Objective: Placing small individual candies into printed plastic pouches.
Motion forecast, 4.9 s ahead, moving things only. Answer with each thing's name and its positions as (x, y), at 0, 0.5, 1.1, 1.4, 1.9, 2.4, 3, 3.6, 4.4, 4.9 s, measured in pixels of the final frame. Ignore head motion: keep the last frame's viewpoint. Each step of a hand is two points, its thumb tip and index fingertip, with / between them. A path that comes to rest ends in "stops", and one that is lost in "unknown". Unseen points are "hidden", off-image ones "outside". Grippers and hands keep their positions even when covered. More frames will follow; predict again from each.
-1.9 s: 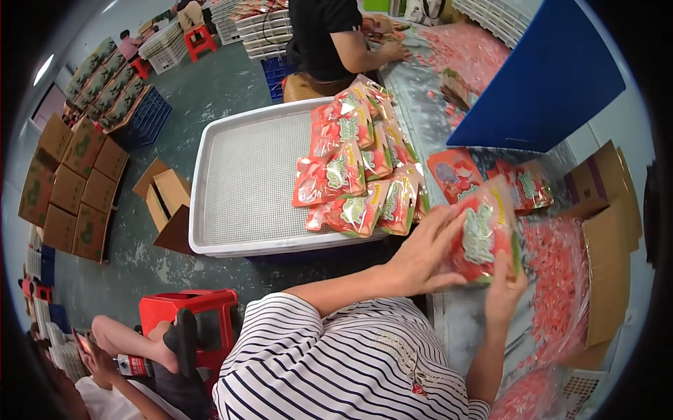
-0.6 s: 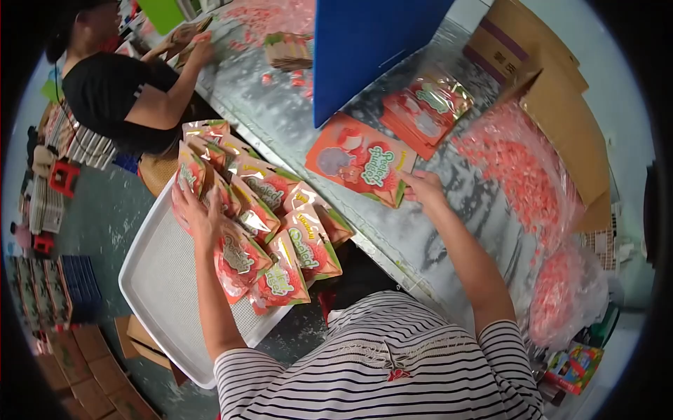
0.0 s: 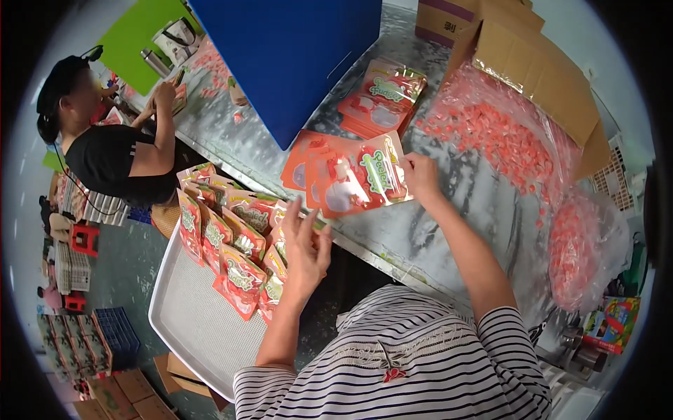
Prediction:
red printed candy pouch: (363, 176) (446, 253) (456, 262) (447, 252) (449, 240) (453, 276) (439, 278) (431, 283) stops
handful of wrapped red candies: hidden hidden hidden hidden hidden hidden (517, 213) (517, 237) stops
left hand: (326, 229)/(314, 209) (417, 267)/(454, 242) (420, 286)/(437, 275) (431, 280)/(445, 268) (428, 267)/(442, 257) (434, 282)/(438, 274) (420, 280)/(424, 266) (412, 279)/(418, 268) stops
right hand: (400, 159)/(401, 162) (431, 260)/(431, 257) (448, 280)/(456, 275) (451, 260)/(460, 256) (453, 255)/(456, 251) (478, 206)/(479, 197) (465, 225)/(478, 200) (516, 238)/(516, 230) (518, 238)/(513, 230) (486, 223)/(486, 216)

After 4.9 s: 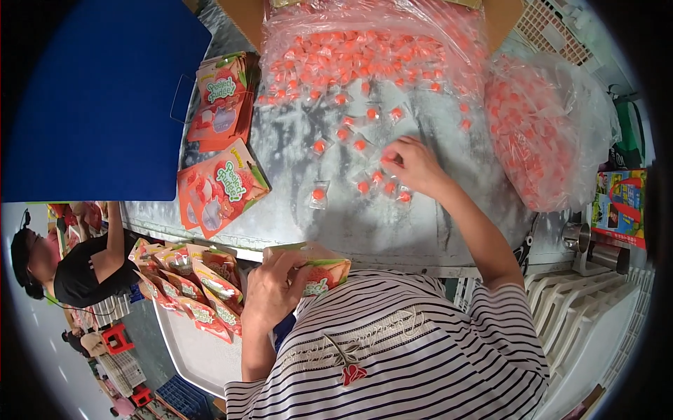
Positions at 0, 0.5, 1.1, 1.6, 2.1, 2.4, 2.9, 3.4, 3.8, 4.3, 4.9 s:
red printed candy pouch: (317, 273) (318, 271) (316, 271) (318, 267) (327, 246) (317, 248) (308, 244) (301, 251) (270, 274) (276, 270) (285, 266)
handful of wrapped red candies: (387, 184) (387, 184) (387, 184) (393, 182) (388, 179) (278, 205) (269, 240) hidden hidden hidden hidden
handful of wrapped red candies: hidden (336, 133) (336, 133) (336, 133) (336, 133) (336, 133) (336, 133) (336, 133) (336, 133) (333, 151) (360, 181)
left hand: (306, 269)/(304, 257) (306, 266)/(304, 254) (305, 269)/(301, 258) (307, 269)/(304, 257) (320, 248)/(316, 237) (323, 249)/(321, 241) (314, 246)/(310, 234) (322, 272)/(319, 263) (269, 290)/(261, 289) (275, 285)/(268, 284) (281, 282)/(269, 279)
right hand: (392, 156)/(389, 148) (422, 145)/(420, 142) (351, 224)/(349, 185) (380, 207)/(375, 169) (389, 158)/(385, 159) (304, 191)/(305, 183) (323, 234)/(310, 214) (316, 288)/(315, 265) (350, 140)/(345, 133) (314, 188)/(311, 147) (343, 183)/(342, 177)

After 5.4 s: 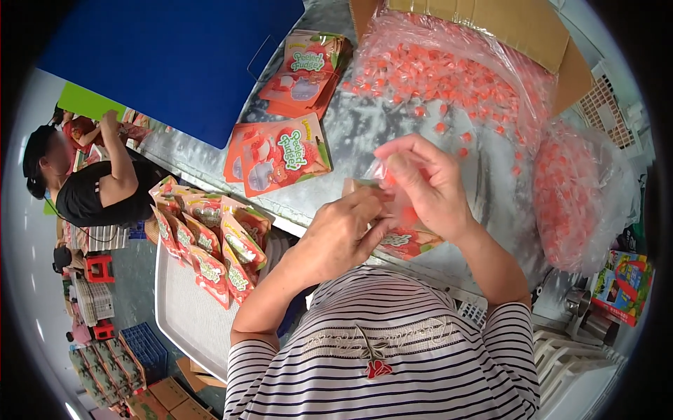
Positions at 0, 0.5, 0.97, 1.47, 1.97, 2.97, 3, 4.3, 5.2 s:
red printed candy pouch: (397, 226) (389, 209) (391, 214) (367, 226) (361, 220) (355, 232) (353, 232) (399, 225) (392, 238)
handful of wrapped red candies: hidden hidden hidden (446, 124) (419, 122) (409, 176) (411, 175) (411, 164) hidden
left hand: (387, 227)/(377, 220) (377, 226)/(374, 217) (378, 232)/(374, 225) (360, 243)/(347, 239) (354, 240)/(345, 236) (350, 253)/(340, 248) (349, 254)/(339, 249) (389, 226)/(383, 220) (391, 238)/(378, 209)
right hand: (396, 154)/(384, 154) (434, 165)/(431, 157) (444, 176)/(446, 168) (452, 138)/(466, 123) (403, 130)/(407, 119) (391, 187)/(390, 172) (400, 181)/(400, 165) (386, 167)/(386, 152) (422, 245)/(418, 241)

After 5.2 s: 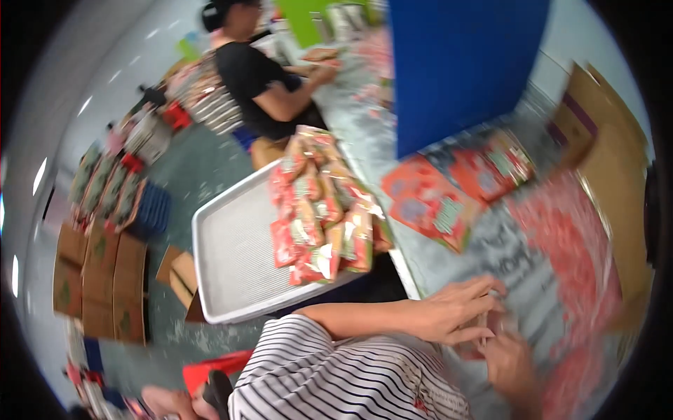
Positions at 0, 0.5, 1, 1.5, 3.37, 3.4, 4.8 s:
red printed candy pouch: (482, 334) (478, 324) (466, 318) (460, 290) (443, 247) (443, 241) (291, 187)
left hand: (489, 334)/(499, 311) (474, 315)/(487, 309) (458, 313)/(474, 300) (441, 280)/(446, 285) (406, 250)/(389, 211) (414, 263)/(392, 213) (385, 217)/(374, 191)
right hand: (487, 352)/(486, 347) (487, 347)/(494, 320) (455, 341)/(455, 337) (460, 299)/(467, 286) (454, 251)/(446, 251) (451, 246)/(444, 246) (472, 306)/(469, 302)

